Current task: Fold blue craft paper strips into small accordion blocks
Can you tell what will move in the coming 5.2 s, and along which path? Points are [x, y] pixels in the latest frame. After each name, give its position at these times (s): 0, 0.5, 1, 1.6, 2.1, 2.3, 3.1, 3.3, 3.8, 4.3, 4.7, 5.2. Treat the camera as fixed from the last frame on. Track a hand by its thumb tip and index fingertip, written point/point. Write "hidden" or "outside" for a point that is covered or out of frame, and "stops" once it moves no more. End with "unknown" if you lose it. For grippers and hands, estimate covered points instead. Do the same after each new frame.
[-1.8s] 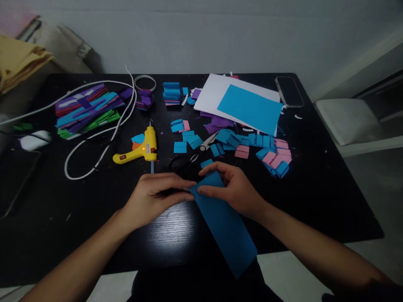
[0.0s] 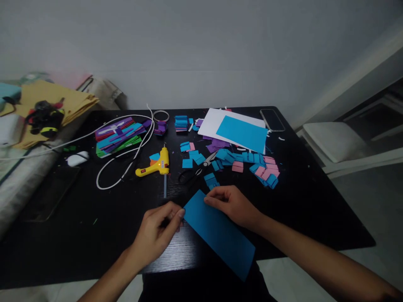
blue craft paper: [219, 233] [213, 241] [198, 223] [201, 220] [201, 220] [203, 219] [203, 221] [202, 220] [199, 220] stops
left hand: [182, 212]/[181, 226] [190, 207]/[187, 217] [171, 206]/[168, 217] [191, 235]/[198, 225] [191, 234]/[199, 223] [195, 233]/[202, 215] [181, 234]/[177, 208] [182, 233]/[177, 208] [180, 233]/[177, 209] [180, 234]/[176, 209] [193, 212]/[191, 215] [188, 204]/[184, 212]
right hand: [200, 201]/[204, 205] [190, 216]/[193, 221] [231, 200]/[230, 202] [213, 231]/[210, 234] [212, 230]/[209, 224] [220, 227]/[217, 225] [239, 220]/[239, 226] [234, 213]/[233, 214] [193, 204]/[199, 213] [230, 200]/[236, 214] [217, 205]/[221, 215] [209, 212]/[214, 217]

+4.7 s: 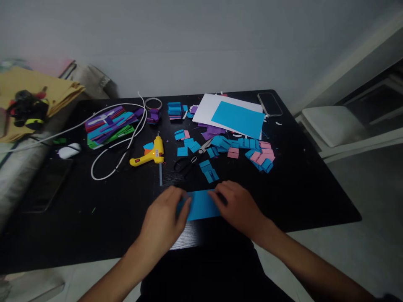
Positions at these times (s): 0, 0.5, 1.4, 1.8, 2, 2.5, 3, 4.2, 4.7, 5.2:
blue craft paper: [198, 205] [196, 206] [193, 207] [195, 210] [194, 211] [194, 198] [192, 190] [195, 213] [195, 209] [196, 209]
left hand: [189, 198]/[188, 201] [185, 191]/[180, 199] [173, 204]/[177, 200] [170, 204]/[177, 193] [174, 204]/[176, 188] [164, 189]/[162, 188] [161, 189]/[159, 186] [165, 199]/[167, 209] [180, 213]/[188, 200] [185, 219]/[195, 202]
right hand: [212, 190]/[217, 199] [205, 197]/[210, 202] [200, 228]/[196, 208] [202, 219]/[199, 215] [205, 206]/[201, 208] [222, 179]/[224, 177] [223, 183]/[221, 175] [220, 193]/[226, 207] [211, 212]/[198, 206] [218, 210]/[206, 199]

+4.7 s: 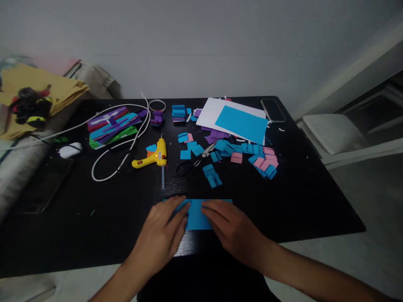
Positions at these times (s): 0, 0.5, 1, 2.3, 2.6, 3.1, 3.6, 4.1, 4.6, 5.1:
blue craft paper: [197, 214] [198, 214] [197, 214] [200, 214] [199, 213] [196, 214] [195, 217] [192, 215] [197, 210] [199, 195]
left hand: [182, 217]/[191, 204] [187, 224]/[198, 206] [185, 224]/[197, 206] [204, 200]/[199, 208] [188, 197]/[185, 203] [156, 198]/[152, 209] [160, 197]/[162, 195] [192, 231]/[195, 206] [191, 225]/[196, 199] [198, 220]/[193, 187]
right hand: [214, 218]/[200, 211] [220, 216]/[209, 204] [203, 204]/[206, 211] [213, 202]/[213, 211] [213, 202]/[214, 210] [213, 204]/[214, 210] [207, 227]/[202, 215] [206, 221]/[202, 211] [219, 193]/[213, 179] [213, 178]/[215, 166]

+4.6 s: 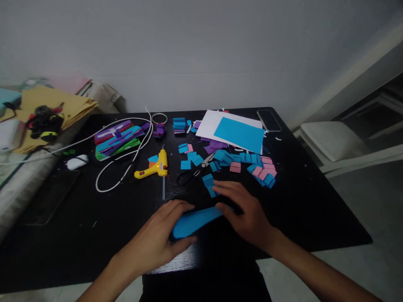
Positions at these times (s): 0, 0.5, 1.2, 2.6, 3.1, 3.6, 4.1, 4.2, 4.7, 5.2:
blue craft paper: [196, 221] [198, 205] [212, 243] [203, 246] [202, 248] [204, 247] [204, 248] [204, 248] [204, 249] [203, 246]
left hand: [191, 237]/[196, 209] [198, 231]/[193, 198] [208, 217]/[213, 222] [181, 215]/[169, 190] [188, 224]/[199, 205] [196, 228]/[197, 204] [196, 229]/[197, 204] [195, 229]/[196, 204] [193, 229]/[195, 204] [194, 228]/[192, 199]
right hand: [218, 203]/[212, 189] [211, 188]/[214, 176] [202, 203]/[203, 188] [197, 199]/[197, 196] [207, 216]/[194, 205] [208, 218]/[196, 201] [208, 218]/[197, 201] [208, 218]/[197, 201] [210, 217]/[198, 201] [208, 211]/[197, 195]

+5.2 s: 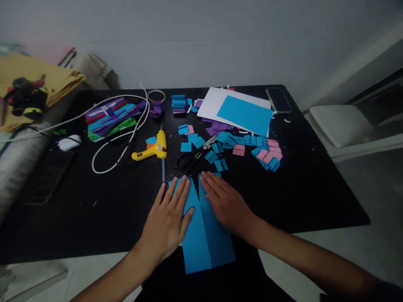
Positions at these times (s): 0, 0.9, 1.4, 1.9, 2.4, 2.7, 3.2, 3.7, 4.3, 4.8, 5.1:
blue craft paper: [203, 225] [197, 210] [190, 206] [188, 205] [186, 203] [186, 206] [196, 214] [207, 227] [196, 181] [204, 199] [195, 199]
blue paper strip: hidden hidden hidden hidden [215, 197] [238, 189] [254, 177] stops
left hand: [194, 209]/[193, 182] [193, 215]/[190, 188] [194, 212]/[186, 185] [192, 211]/[185, 184] [192, 211]/[184, 185] [190, 211]/[185, 187] [182, 212]/[186, 202] [197, 251]/[207, 217] [200, 170]/[191, 186] [201, 170]/[201, 180] [207, 173]/[201, 175]
right hand: [208, 194]/[198, 178] [208, 206]/[201, 185] [209, 204]/[202, 182] [208, 214]/[202, 190] [214, 215]/[205, 192] [231, 210]/[223, 197] [227, 185]/[223, 182] [195, 190]/[187, 178] [227, 135]/[209, 151] [202, 169]/[203, 166] [203, 168]/[203, 170]

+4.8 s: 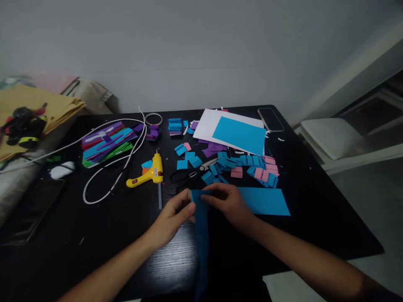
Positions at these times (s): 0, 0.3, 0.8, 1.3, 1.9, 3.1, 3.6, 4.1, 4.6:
blue craft paper: [201, 235] [192, 236] [179, 244] [181, 242] [179, 240] [176, 238] stops
left hand: [198, 202]/[198, 210] [204, 204]/[198, 204] [205, 209]/[196, 206] [199, 202]/[197, 210] [199, 205]/[199, 210] stops
right hand: [199, 198]/[200, 194] [200, 198]/[200, 199] [200, 200]/[201, 201] [200, 202]/[199, 202] [200, 205]/[198, 202] [199, 210]/[200, 201] [199, 211]/[200, 202] stops

